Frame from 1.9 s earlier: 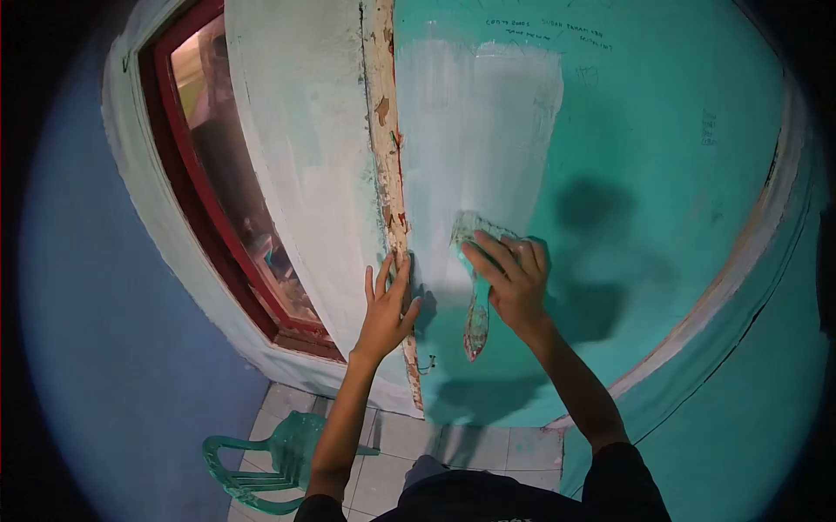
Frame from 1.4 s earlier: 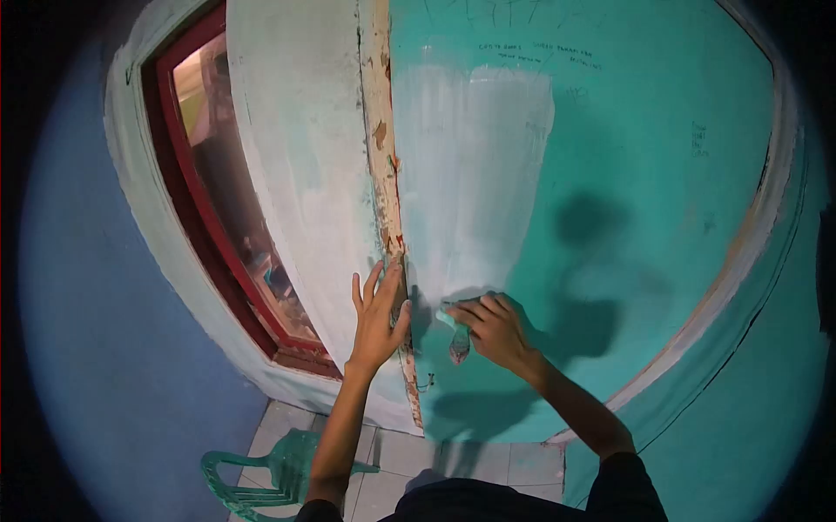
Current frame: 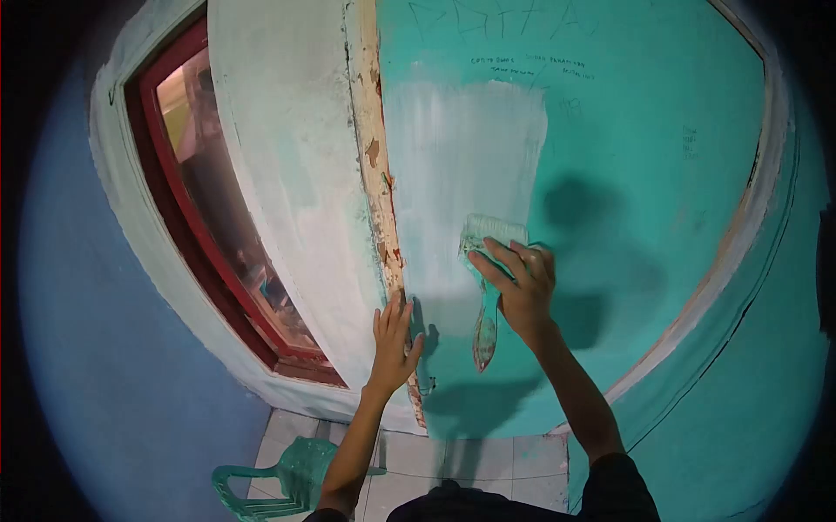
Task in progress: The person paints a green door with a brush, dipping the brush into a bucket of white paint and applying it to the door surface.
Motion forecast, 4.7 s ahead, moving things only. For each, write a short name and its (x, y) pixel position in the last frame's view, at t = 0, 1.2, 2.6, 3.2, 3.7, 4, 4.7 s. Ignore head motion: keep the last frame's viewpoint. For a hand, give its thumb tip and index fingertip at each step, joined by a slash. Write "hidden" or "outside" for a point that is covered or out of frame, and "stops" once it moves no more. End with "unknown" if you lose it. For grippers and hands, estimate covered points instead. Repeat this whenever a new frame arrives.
wide paintbrush with green handle: (491, 281) (451, 335) (468, 352) (440, 341) (435, 355) (436, 261) (421, 342)
left hand: (420, 334)/(411, 299) (391, 335)/(393, 297) (399, 342)/(400, 308) (384, 333)/(386, 300) (376, 336)/(376, 305) (388, 311)/(384, 275) (383, 356)/(381, 325)
right hand: (501, 268)/(472, 250) (465, 328)/(439, 315) (481, 349)/(455, 334) (449, 341)/(423, 320) (446, 344)/(418, 330) (444, 257)/(415, 238) (430, 345)/(406, 331)

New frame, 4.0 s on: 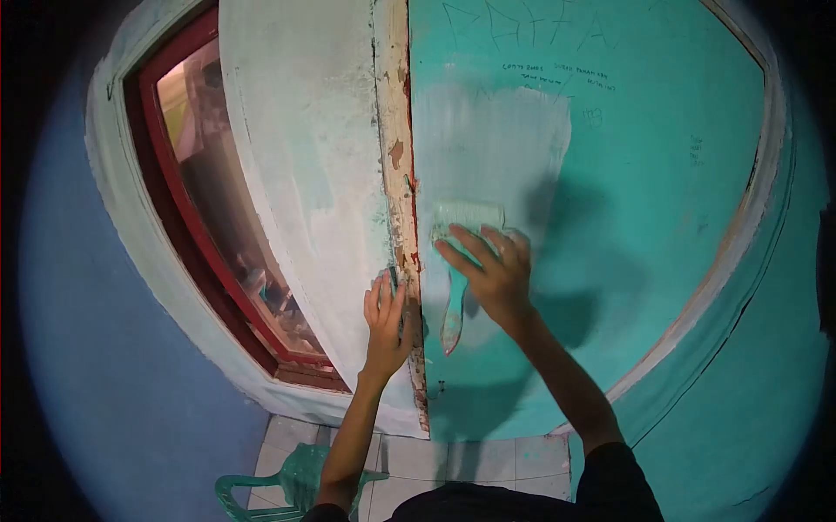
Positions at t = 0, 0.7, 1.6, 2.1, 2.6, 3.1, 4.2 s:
wide paintbrush with green handle: (461, 265) (436, 346) (454, 346) (466, 159) (469, 350) (560, 161) (500, 367)
left hand: (404, 316)/(402, 279) (395, 362)/(394, 330) (405, 332)/(400, 296) (397, 265)/(392, 212) (416, 305)/(410, 268) (438, 301)/(432, 266) (452, 316)/(431, 280)
right hand: (468, 261)/(441, 242) (445, 349)/(422, 335) (467, 343)/(441, 328) (482, 150)/(446, 114) (476, 342)/(455, 332) (575, 152)/(547, 117) (507, 360)/(488, 355)

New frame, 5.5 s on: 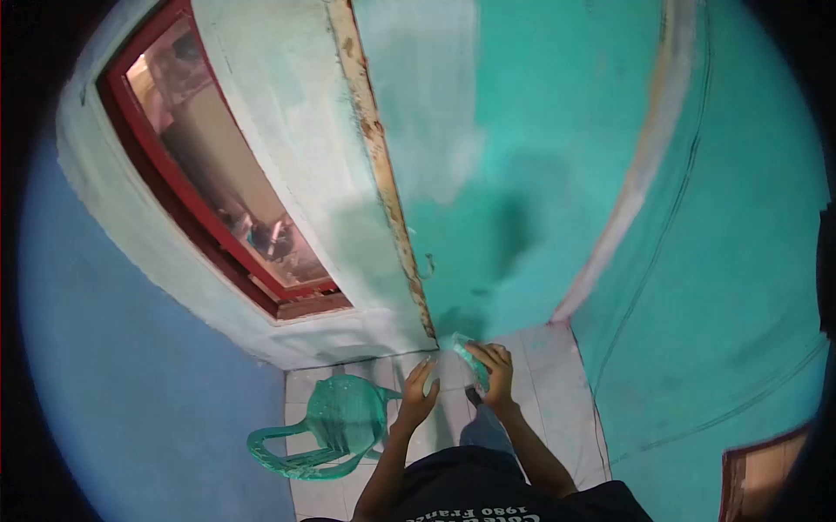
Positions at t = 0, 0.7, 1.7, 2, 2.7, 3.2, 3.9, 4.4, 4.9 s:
wide paintbrush with green handle: (474, 360) outside outside outside (514, 505) stops
left hand: (437, 380)/(434, 358) (495, 519)/(501, 502) outside outside (497, 509)/(492, 498) (498, 502)/(493, 489) (498, 503)/(495, 490) (499, 502)/(497, 489) (501, 502)/(503, 498)
right hand: (475, 366)/(468, 343) outside outside outside (516, 505)/(509, 503) (514, 502)/(509, 498) (513, 498)/(506, 495) (512, 501)/(506, 497) (514, 504)/(508, 502)

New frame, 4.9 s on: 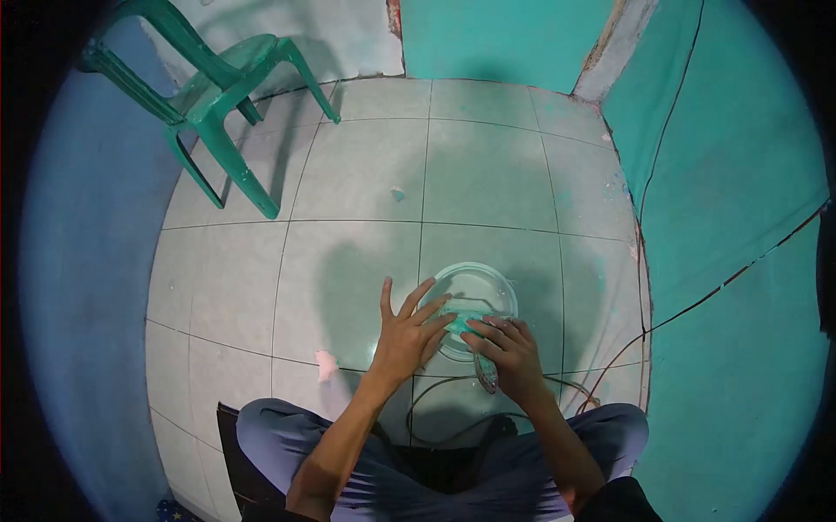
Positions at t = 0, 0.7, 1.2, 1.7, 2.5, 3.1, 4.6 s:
wide paintbrush with green handle: (474, 335) (471, 351) (466, 353) stops
left hand: (445, 331)/(452, 315) (438, 352)/(432, 287) (438, 350)/(425, 293) (438, 350)/(425, 290) unknown
right hand: (481, 349)/(464, 332) (472, 361)/(460, 336) (469, 361)/(457, 337) stops

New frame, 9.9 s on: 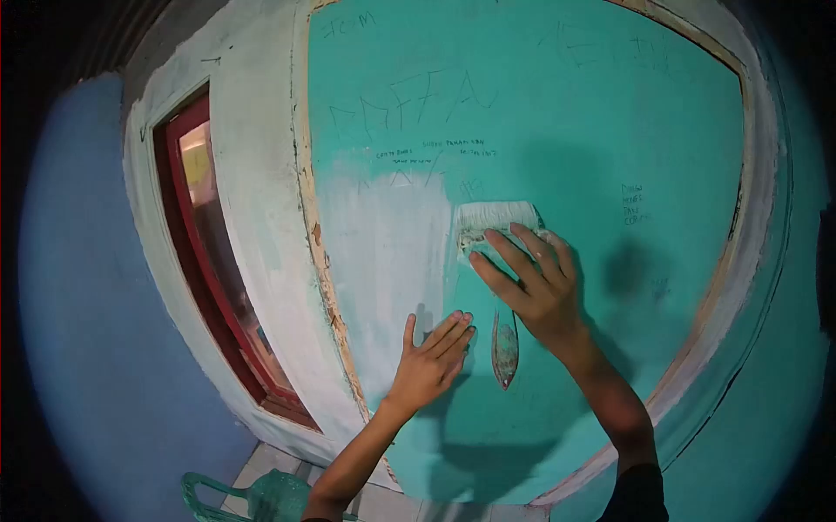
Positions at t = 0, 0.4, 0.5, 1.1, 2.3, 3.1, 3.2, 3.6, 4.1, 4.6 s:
wide paintbrush with green handle: (503, 281) (476, 300) (479, 314) (477, 367) (451, 360) (453, 291) (447, 352) (458, 352) (447, 414) (439, 418)
left hand: (459, 356)/(470, 327) (428, 348)/(441, 324) (411, 347)/(425, 324) (409, 354)/(418, 331) (358, 330)/(333, 288) (356, 332)/(332, 295) (357, 340)/(335, 303) (356, 351)/(338, 315) (356, 353)/(338, 315) (350, 346)/(336, 317)
right hand: (499, 267)/(478, 251) (478, 286)/(459, 271) (475, 299)/(458, 286) (481, 352)/(456, 343) (457, 339)/(433, 332) (466, 285)/(434, 266) (460, 344)/(430, 328) (465, 343)/(436, 320) (460, 409)/(432, 392) (454, 413)/(429, 400)

